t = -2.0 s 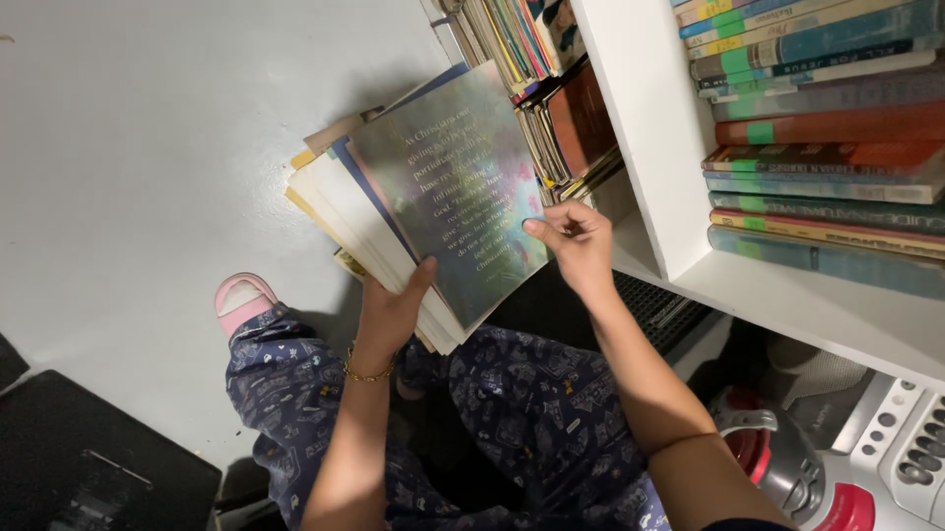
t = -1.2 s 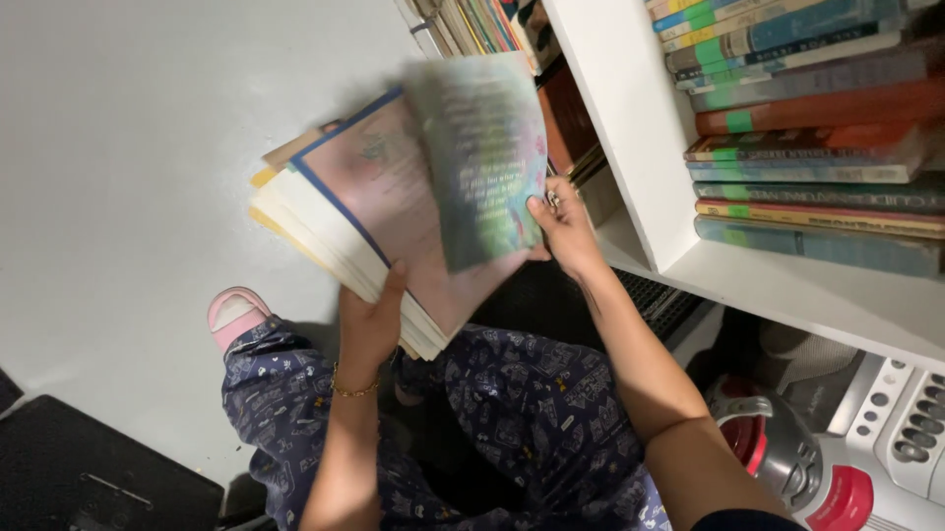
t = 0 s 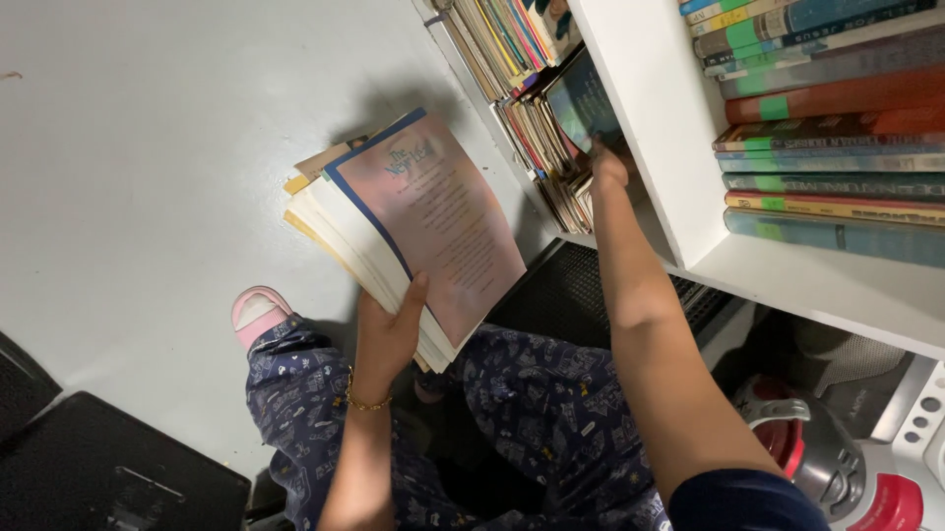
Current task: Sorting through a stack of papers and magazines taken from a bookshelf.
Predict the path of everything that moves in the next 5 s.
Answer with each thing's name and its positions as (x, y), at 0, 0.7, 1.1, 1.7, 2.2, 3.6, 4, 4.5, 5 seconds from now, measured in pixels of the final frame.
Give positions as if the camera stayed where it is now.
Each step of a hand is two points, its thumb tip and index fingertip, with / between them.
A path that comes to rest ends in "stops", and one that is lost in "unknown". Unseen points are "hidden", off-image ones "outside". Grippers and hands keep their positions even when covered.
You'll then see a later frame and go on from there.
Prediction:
stack of papers and magazine pages: (402, 239) (358, 240) (365, 245) (357, 247) (348, 242) (401, 244) (401, 249) (403, 252) (383, 243)
pink page with poem: (436, 229) (439, 227) (445, 232) (452, 215) (464, 192) (587, 96) (584, 97) (584, 99) (583, 107)
blue Life tennis page: (366, 212) (345, 213) (357, 224) (347, 232) (374, 237) (439, 220) (432, 227) (437, 233) (441, 212)
"If You Will" page with green header: hidden hidden hidden (330, 211) (327, 220) hidden hidden hidden (388, 228)
left hand: (423, 276)/(416, 264) (409, 274)/(401, 259) (422, 276)/(418, 267) (416, 278)/(413, 268) (400, 272)/(387, 261) (443, 274)/(441, 274) (443, 278)/(440, 271) (444, 280)/(439, 278) (430, 272)/(427, 262)
right hand: (598, 134)/(585, 142) (520, 217)/(520, 224) (521, 242)/(524, 232) (527, 221)/(531, 213) (522, 216)/(520, 200) (590, 137)/(588, 143) (586, 136)/(584, 145) (588, 138)/(592, 150) (504, 232)/(511, 216)

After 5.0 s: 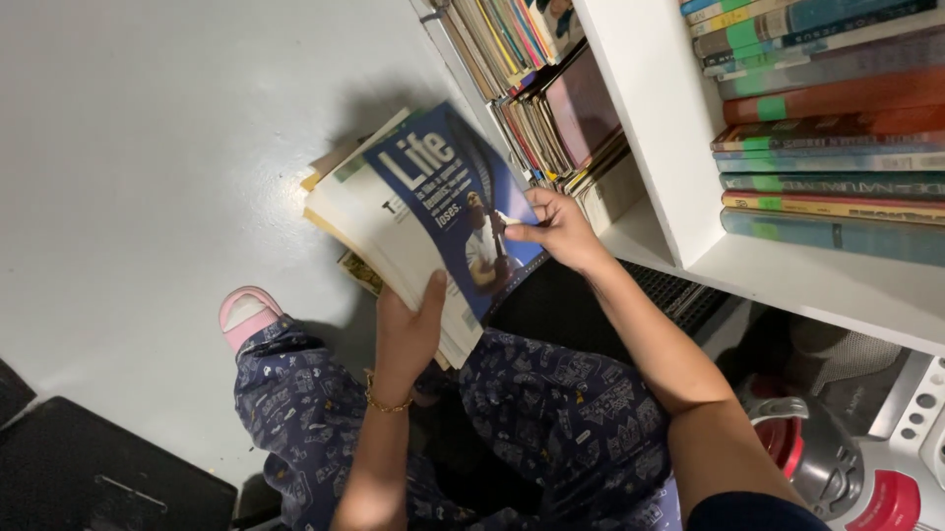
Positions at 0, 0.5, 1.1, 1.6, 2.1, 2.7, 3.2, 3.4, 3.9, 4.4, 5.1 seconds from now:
stack of papers and magazine pages: (391, 243) (398, 243) (408, 244) (409, 241) (409, 242) (391, 237) (400, 227) (409, 231) (425, 230) stops
blue Life tennis page: (455, 211) (530, 171) (588, 102) (584, 102) (583, 99) (584, 85) (584, 85) (584, 85) (584, 85) (584, 85) hidden
"If You Will" page with green header: (396, 229) (413, 233) (423, 233) (425, 229) (426, 229) (419, 214) (513, 147) (543, 133) (581, 126) (593, 121) (584, 106)
blank white sheet: hidden hidden hidden hidden hidden hidden (406, 220) (418, 221) (433, 224) stops
right hand: (509, 234)/(515, 218) (559, 204)/(560, 203) (603, 129)/(612, 120) (585, 127)/(601, 126) (583, 127)/(603, 126) (505, 228)/(503, 194) (547, 186)/(546, 177) (581, 180)/(584, 170) (592, 174)/(588, 177) (607, 168)/(601, 167) (588, 153)/(599, 152)

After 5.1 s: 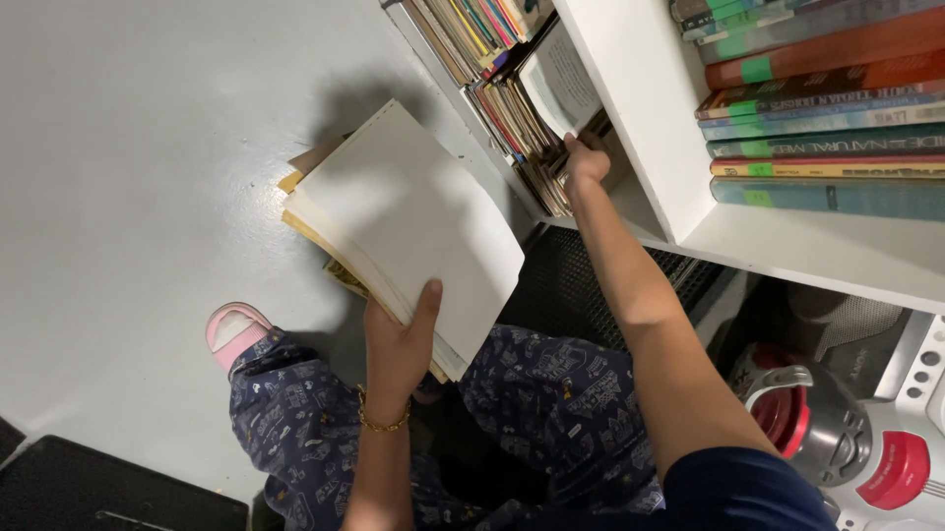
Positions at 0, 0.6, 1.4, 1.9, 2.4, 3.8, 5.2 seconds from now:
stack of papers and magazine pages: (405, 239) (411, 236) (385, 222) (372, 248) (371, 227) (392, 236) (386, 229)
blank white sheet: (411, 230) (419, 228) (397, 197) (403, 190) (457, 130) (558, 74) (570, 77)
left hand: (437, 282)/(429, 273) (443, 281)/(436, 274) (414, 271)/(415, 270) (411, 271)/(410, 267) (405, 268)/(398, 259) (414, 273)/(403, 260) (415, 273)/(412, 266)
right hand: (569, 134)/(580, 132) (574, 135)/(576, 137) (471, 165)/(480, 159) (480, 173)/(482, 143) (493, 149)/(484, 132) (575, 125)/(571, 125) (529, 143)/(515, 160)

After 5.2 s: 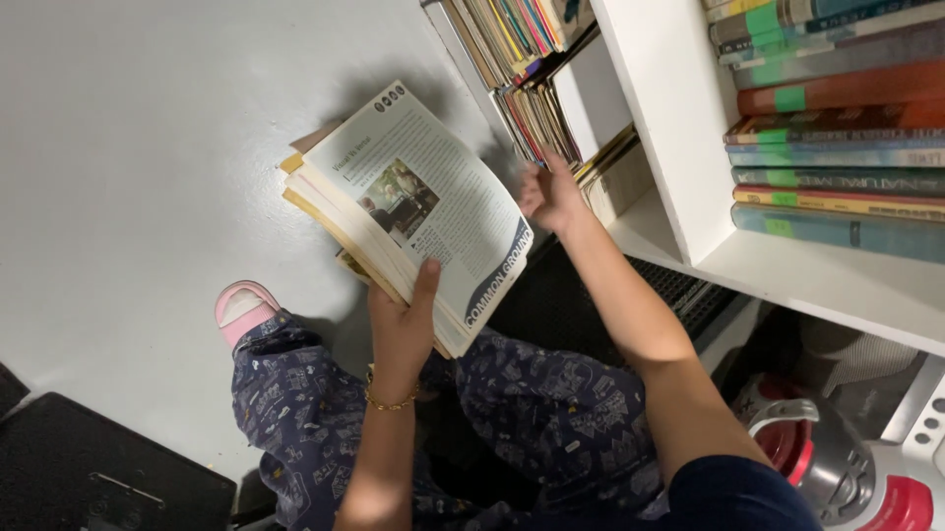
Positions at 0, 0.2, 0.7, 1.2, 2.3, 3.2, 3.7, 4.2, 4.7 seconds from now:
stack of papers and magazine pages: (409, 218) (411, 207) (494, 146) (478, 142) (510, 165) (536, 216) (529, 181) (435, 182) (379, 164)
left hand: (433, 263)/(429, 257) (436, 255)/(429, 245) (468, 201)/(465, 194) (462, 179)/(461, 159) (507, 199)/(501, 181) (512, 230)/(517, 209) (509, 230)/(513, 207) (389, 158)/(362, 136) (389, 178)/(320, 171)
right hand: (553, 150)/(538, 166) (510, 171)/(504, 167) (578, 142)/(583, 136) (563, 163)/(560, 160) (592, 195)/(590, 189) (565, 218)/(558, 186) (552, 199)/(546, 173) (435, 154)/(422, 140) (414, 170)/(406, 160)

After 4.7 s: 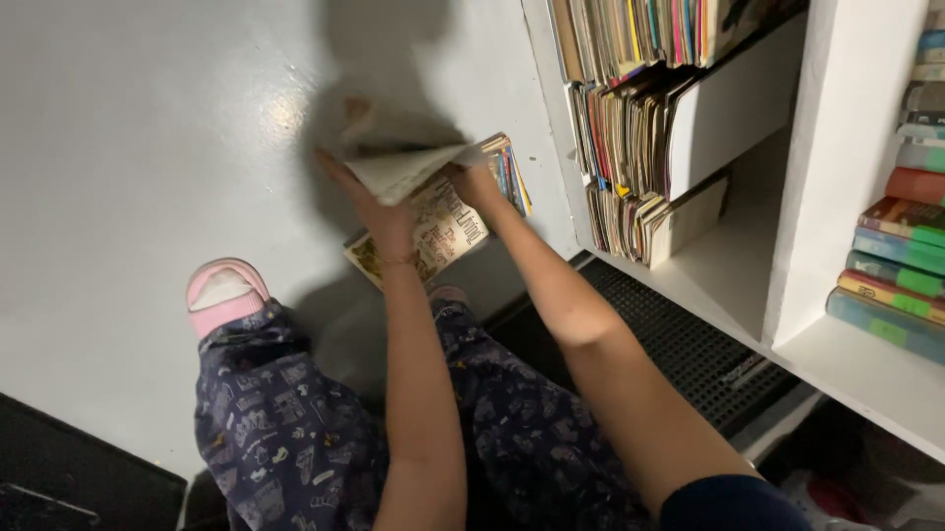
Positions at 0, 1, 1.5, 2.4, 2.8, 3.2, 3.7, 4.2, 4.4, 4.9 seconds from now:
stack of papers and magazine pages: (402, 155) outside (896, 156) stops
blue Life tennis page: hidden hidden hidden hidden hidden (771, 132) (771, 132) (723, 128) (730, 127) (721, 124)
"If You Will" page with green header: hidden hidden hidden (718, 132) (719, 136) (641, 158) (644, 101) (445, 137) (444, 128) (439, 111)
blank white sheet: (732, 106) (732, 106) (732, 106) (574, 218) (516, 130) (478, 189) (543, 194) (529, 170) (527, 183) (522, 180)
left hand: (415, 179)/(325, 155) (492, 174)/(491, 134) (517, 176)/(515, 140) (531, 231)/(531, 180) (488, 182)/(437, 135) (496, 208)/(496, 179) (501, 200)/(495, 191) (495, 184)/(452, 137) (496, 183)/(435, 126) (494, 181)/(448, 126)
right hand: (439, 164)/(432, 151) (863, 102)/(836, 60) (646, 167)/(701, 143) (636, 201)/(692, 155) (679, 203)/(712, 158) (602, 237)/(591, 225) (584, 286)/(619, 231) (638, 191)/(698, 147) (681, 204)/(710, 153) (678, 185)/(691, 174)

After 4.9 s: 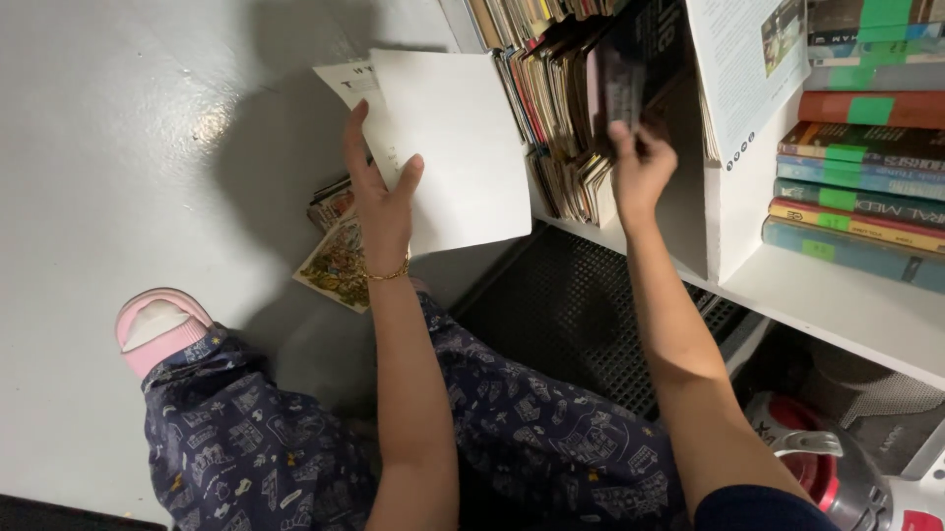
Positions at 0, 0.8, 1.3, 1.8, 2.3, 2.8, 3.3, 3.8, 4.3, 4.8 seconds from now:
blue Life tennis page: (638, 66) (535, 175) (672, 172) (632, 74) (629, 69) (620, 77) stops
"If You Will" page with green header: (351, 89) (453, 14) (412, 51) (452, 45) (492, 38) (530, 32) outside (723, 80) stops
blank white sheet: (455, 150) (466, 76) (451, 150) (485, 153) (506, 159) (524, 138) (889, 5) hidden hidden hidden
pile of Power for Living booklets: (337, 251) (337, 251) (337, 251) (337, 251) (337, 251) (337, 251) (337, 251) (337, 251) (396, 191) (406, 180)
left hand: (423, 155)/(366, 104) (425, 172)/(440, 158) (435, 168)/(435, 147) (477, 173)/(475, 142) (488, 173)/(471, 116) (489, 198)/(465, 191) (470, 165)/(471, 130) (374, 172)/(350, 148) (362, 220)/(312, 189) (374, 214)/(332, 180)
right hand: (611, 135)/(621, 122) (607, 221)/(619, 230) (659, 223)/(669, 245) (602, 123)/(610, 111) (590, 131)/(596, 112) (557, 198)/(559, 175) (864, 109)/(892, 61) (559, 184)/(563, 170) (414, 242)/(414, 240) (413, 207)/(420, 214)

